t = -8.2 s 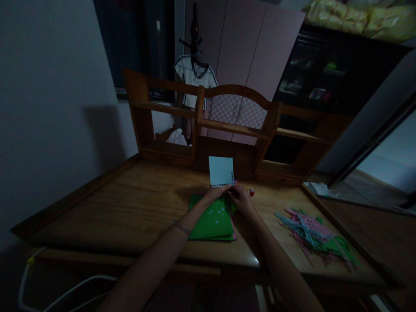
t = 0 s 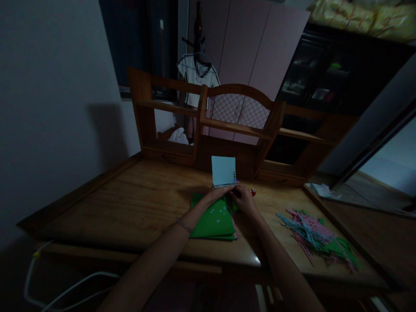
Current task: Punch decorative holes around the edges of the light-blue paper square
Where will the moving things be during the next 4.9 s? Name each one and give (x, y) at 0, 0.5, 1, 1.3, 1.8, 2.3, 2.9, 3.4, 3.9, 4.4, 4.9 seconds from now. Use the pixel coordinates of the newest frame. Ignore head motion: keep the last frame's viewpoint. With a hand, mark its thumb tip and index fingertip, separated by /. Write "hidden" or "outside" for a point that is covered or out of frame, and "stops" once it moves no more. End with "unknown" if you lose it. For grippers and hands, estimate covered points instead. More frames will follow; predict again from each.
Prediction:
light-blue paper square: (224, 172) (221, 170) (218, 168) (216, 167) (217, 167) (213, 166) stops
purple craft punch: (237, 192) (237, 192) (241, 189) stops
right hand: (232, 193)/(230, 190) (231, 192)/(229, 189) (239, 188)/(236, 183) (259, 182)/(257, 179) (248, 187)/(249, 183) (245, 190)/(244, 186) (243, 192)/(243, 186) unknown

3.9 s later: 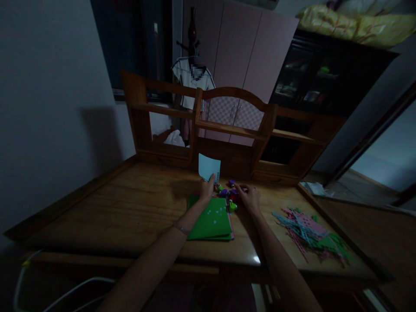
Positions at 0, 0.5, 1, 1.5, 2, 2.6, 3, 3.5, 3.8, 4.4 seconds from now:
light-blue paper square: (209, 168) (209, 168) (209, 168) (209, 170) (215, 170) (224, 172) (228, 174) stops
purple craft punch: (241, 190) (242, 190) (239, 189) (233, 192) (246, 180) (239, 183) (236, 183) (234, 184) stops
left hand: (214, 174)/(215, 180) (214, 174)/(215, 181) (214, 174)/(215, 182) (217, 175)/(218, 184) (221, 177)/(221, 183) (227, 181)/(225, 188) (228, 182)/(226, 187) (229, 183)/(227, 185) (230, 184)/(230, 180) (229, 186)/(230, 181)

